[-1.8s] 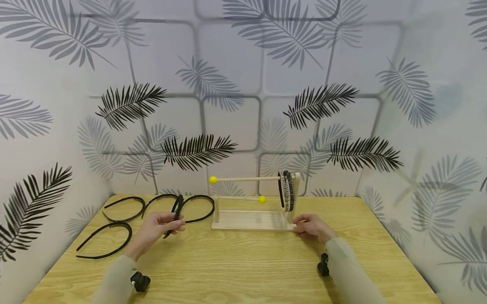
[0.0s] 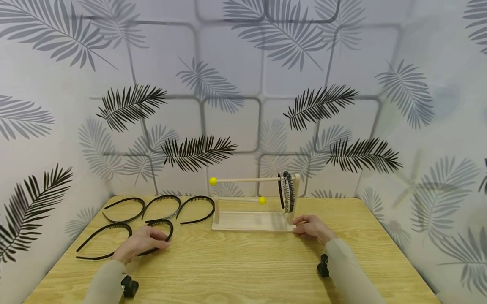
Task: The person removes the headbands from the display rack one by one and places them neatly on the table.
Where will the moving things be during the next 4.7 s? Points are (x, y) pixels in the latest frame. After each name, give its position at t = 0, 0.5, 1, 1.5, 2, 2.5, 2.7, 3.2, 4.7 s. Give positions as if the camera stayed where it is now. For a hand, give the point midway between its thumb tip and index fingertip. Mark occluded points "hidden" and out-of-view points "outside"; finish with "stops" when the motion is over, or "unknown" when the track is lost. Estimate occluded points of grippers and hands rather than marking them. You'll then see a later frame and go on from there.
left hand: (177, 235) (176, 236) (178, 234) (183, 224) (196, 213) (211, 212) (216, 210) (228, 207) (253, 194)

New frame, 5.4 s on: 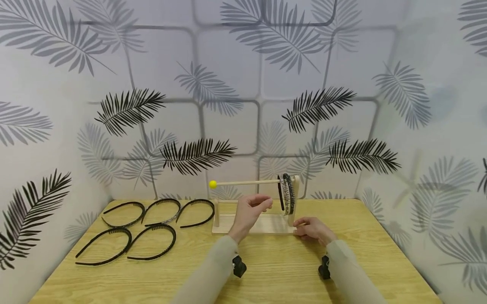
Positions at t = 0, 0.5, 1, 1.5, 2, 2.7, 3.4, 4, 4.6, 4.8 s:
silver-patterned black headband: (284, 194) (284, 194) (284, 192) (284, 190) (272, 188) (255, 187) (239, 186) (228, 184) (218, 180) (217, 180)
left hand: (271, 195) (279, 196) (285, 191) (289, 192) (281, 189) (262, 188) (246, 184) (234, 180) (224, 177) (222, 176)

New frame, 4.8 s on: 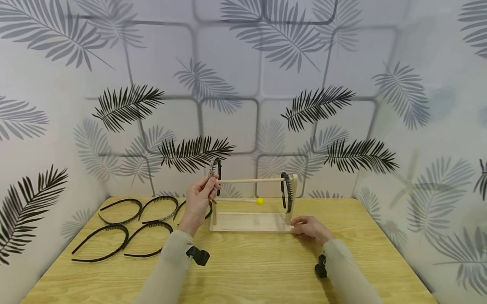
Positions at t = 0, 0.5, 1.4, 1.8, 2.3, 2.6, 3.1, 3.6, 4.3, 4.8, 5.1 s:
silver-patterned black headband: (215, 178) (209, 176) (199, 187) (193, 198) (195, 211) (197, 216) (197, 224) (193, 236) (194, 244) stops
left hand: (220, 174) (214, 173) (208, 187) (204, 199) (204, 215) (204, 222) (201, 230) (200, 245) (197, 254) stops

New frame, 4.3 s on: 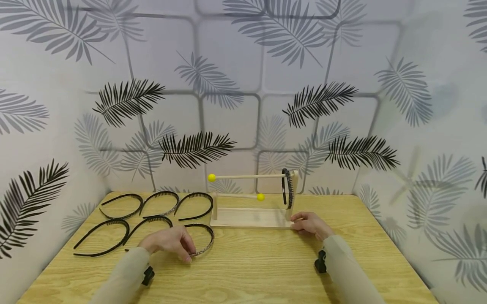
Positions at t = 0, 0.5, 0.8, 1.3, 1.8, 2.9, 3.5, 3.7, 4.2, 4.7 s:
left hand: (198, 250) (199, 250) (199, 250) (203, 245) (212, 225) (234, 207) (245, 201) (249, 199) (258, 199) (271, 195)

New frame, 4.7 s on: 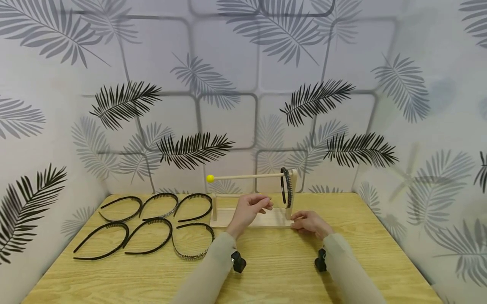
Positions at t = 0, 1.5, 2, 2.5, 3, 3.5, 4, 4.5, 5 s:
black toothed headband: (286, 187) (284, 189) (269, 189) (259, 189) (250, 186) (236, 183) (225, 183) (214, 181) (202, 186)
left hand: (270, 195) (287, 191) (275, 189) (264, 188) (255, 187) (239, 184) (223, 179) (213, 178) (213, 187)

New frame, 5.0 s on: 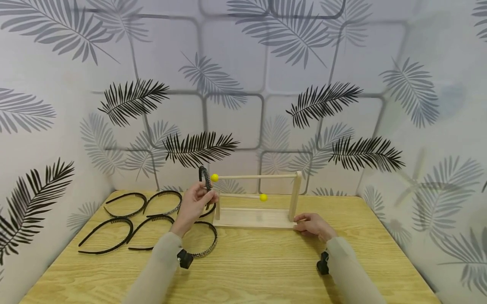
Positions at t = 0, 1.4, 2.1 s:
black toothed headband: (206, 185) (236, 225) (249, 243)
left hand: (217, 186) (246, 240) (249, 252)

